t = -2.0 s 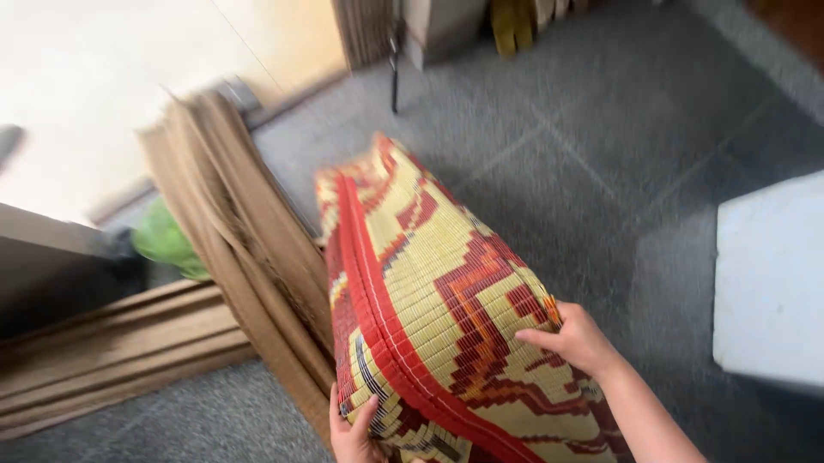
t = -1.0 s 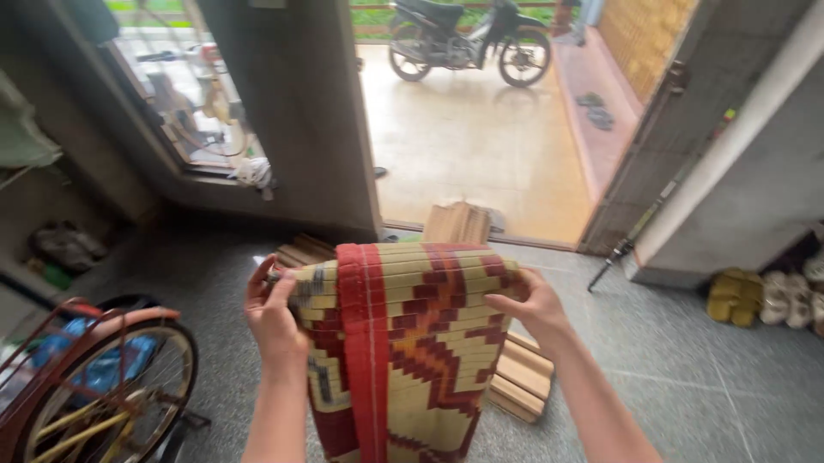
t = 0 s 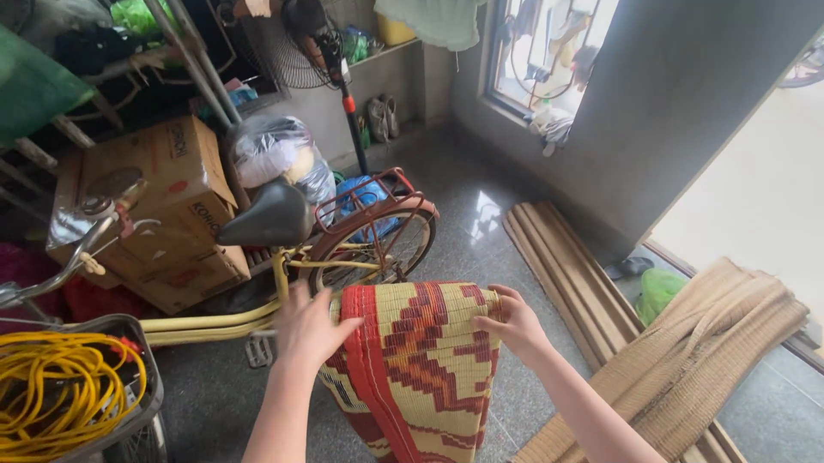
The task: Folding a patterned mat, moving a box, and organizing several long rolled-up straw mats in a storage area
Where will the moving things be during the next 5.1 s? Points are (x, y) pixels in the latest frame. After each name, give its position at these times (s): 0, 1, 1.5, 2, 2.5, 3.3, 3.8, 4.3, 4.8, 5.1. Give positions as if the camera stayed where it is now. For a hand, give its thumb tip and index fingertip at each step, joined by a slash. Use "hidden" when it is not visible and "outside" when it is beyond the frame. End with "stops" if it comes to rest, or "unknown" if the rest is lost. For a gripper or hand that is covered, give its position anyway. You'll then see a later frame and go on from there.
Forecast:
red and yellow patterned mat: (415, 360) (387, 364) (348, 383) (313, 386) (330, 300) (389, 222) (417, 164) (382, 125) (249, 89) (190, 93)
left hand: (361, 315)/(332, 281) (393, 375)/(394, 329) (344, 398)/(339, 337) (410, 401)/(337, 408) (424, 293)/(384, 311) (387, 203)/(386, 223) (422, 140)/(413, 164) (308, 87)/(318, 106) (142, 80)/(164, 94) (79, 106)/(97, 116)
right hand: (470, 322)/(482, 310) (467, 388)/(461, 310) (416, 427)/(390, 353) (360, 372)/(368, 348) (346, 328)/(355, 294) (436, 310)/(468, 246) (482, 276)/(525, 230) (495, 170)/(502, 145) (343, 99)/(330, 74) (253, 75)/(237, 61)

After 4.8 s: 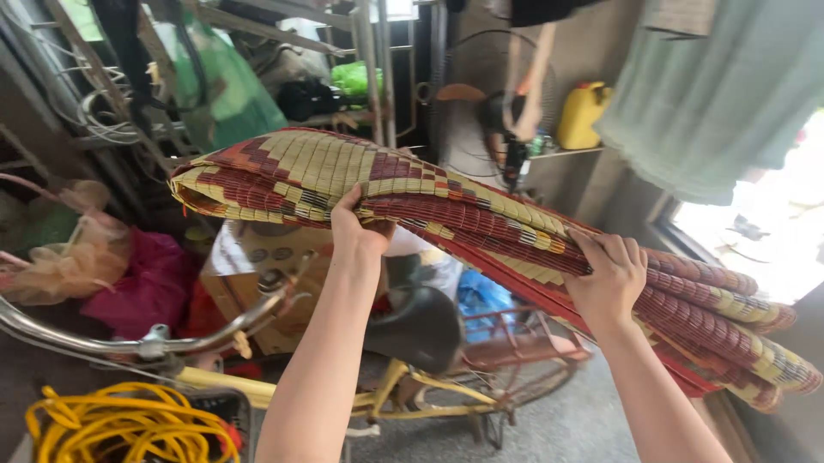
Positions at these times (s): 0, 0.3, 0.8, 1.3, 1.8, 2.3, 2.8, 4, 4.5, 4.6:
red and yellow patterned mat: (463, 221) (389, 195) (316, 204) (318, 226) (309, 215) (314, 213) (298, 192) hidden hidden hidden
left hand: (357, 182)/(368, 195) (283, 179)/(292, 189) (224, 221)/(229, 229) (218, 263)/(213, 281) (224, 240)/(200, 270) (300, 239)/(259, 263) (330, 211)/(300, 210) outside outside outside
right hand: (572, 264)/(574, 237) (463, 196)/(455, 181) (370, 216)/(360, 197) (347, 262)/(332, 239) (339, 258)/(318, 236) (337, 259)/(319, 234) (371, 249)/(360, 216) outside outside outside

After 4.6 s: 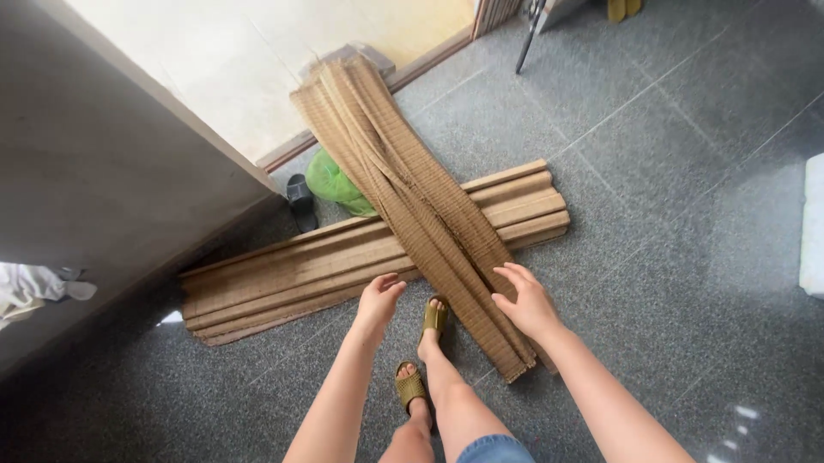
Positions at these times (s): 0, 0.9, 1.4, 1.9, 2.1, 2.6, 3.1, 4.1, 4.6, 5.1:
frayed brown straw mat: (418, 212) (418, 212) (406, 222) (393, 230) (385, 228) (410, 226) (416, 241) (417, 227) stops
left hand: (404, 283)/(395, 274) (413, 226)/(409, 226) (396, 211)/(379, 194) (340, 217)/(330, 212) (325, 225)/(314, 218) (397, 191)/(375, 185) (381, 229)/(366, 234) (409, 199)/(399, 192) (410, 215)/(395, 216) (423, 216)/(413, 221)
right hand: (496, 296)/(493, 269) (440, 237)/(449, 227) (414, 254)/(410, 251) (414, 271)/(411, 270) (405, 276)/(402, 277) (445, 252)/(445, 248) (416, 281)/(418, 272) (446, 277)/(441, 275) (477, 262)/(482, 254) (455, 221)/(468, 212)

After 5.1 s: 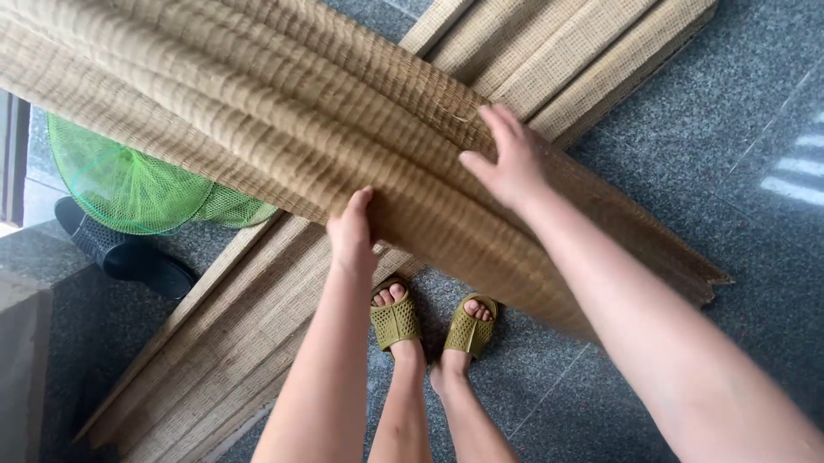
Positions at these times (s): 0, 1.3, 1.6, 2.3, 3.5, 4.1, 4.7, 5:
frayed brown straw mat: (373, 154) (327, 201) (307, 213) (393, 155) (323, 237) hidden hidden hidden
left hand: (375, 183)/(360, 191) (329, 303)/(319, 287) (340, 321)/(319, 299) (396, 169)/(377, 158) (264, 261)/(330, 231) outside unknown
right hand: (458, 165)/(479, 115) (468, 211)/(444, 172) (409, 302)/(401, 249) (529, 220)/(542, 204) (426, 345)/(431, 294) unknown

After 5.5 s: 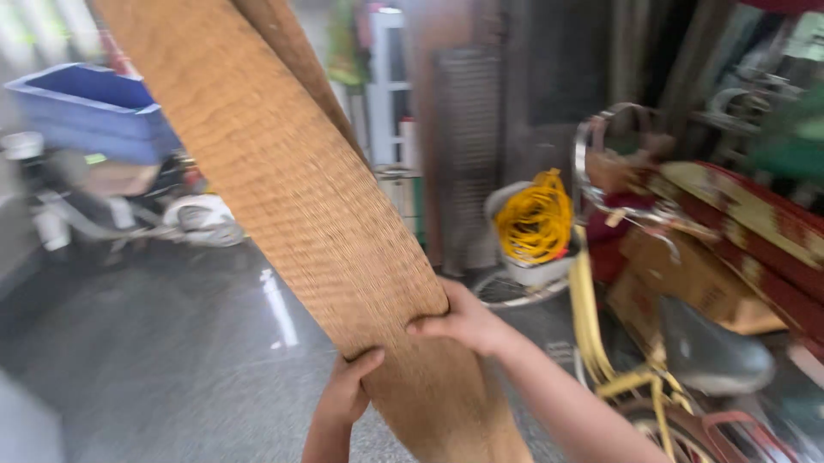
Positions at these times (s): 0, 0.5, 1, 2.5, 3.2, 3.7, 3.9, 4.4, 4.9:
frayed brown straw mat: (322, 231) (445, 180) (599, 183) (796, 131) outside (764, 203) (763, 212) (778, 196) (767, 210)
left hand: (380, 355)/(375, 320) (463, 228)/(475, 227) (558, 164)/(581, 164) (746, 117)/(750, 122) (771, 90)/(778, 94) (725, 177)/(701, 189) (708, 191)/(675, 199) (778, 206)/(759, 186) (754, 233)/(742, 220)
right hand: (408, 331)/(402, 296) (531, 265)/(544, 241) (717, 420)/(671, 369) outside outside outside outside outside outside

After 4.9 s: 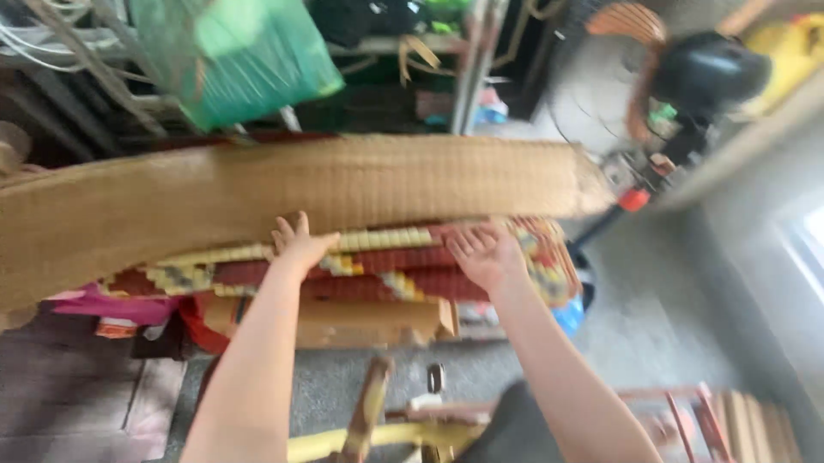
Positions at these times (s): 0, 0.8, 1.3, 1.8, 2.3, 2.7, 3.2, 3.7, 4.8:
pleated tan straw mat: (760, 431) (760, 431) (760, 431) (760, 431) (760, 431) (760, 431) (760, 431) (760, 431) outside
left hand: (343, 233)/(303, 213) outside/(643, 459) outside outside outside outside outside outside outside
right hand: (478, 224)/(475, 229) outside outside outside outside outside outside outside outside

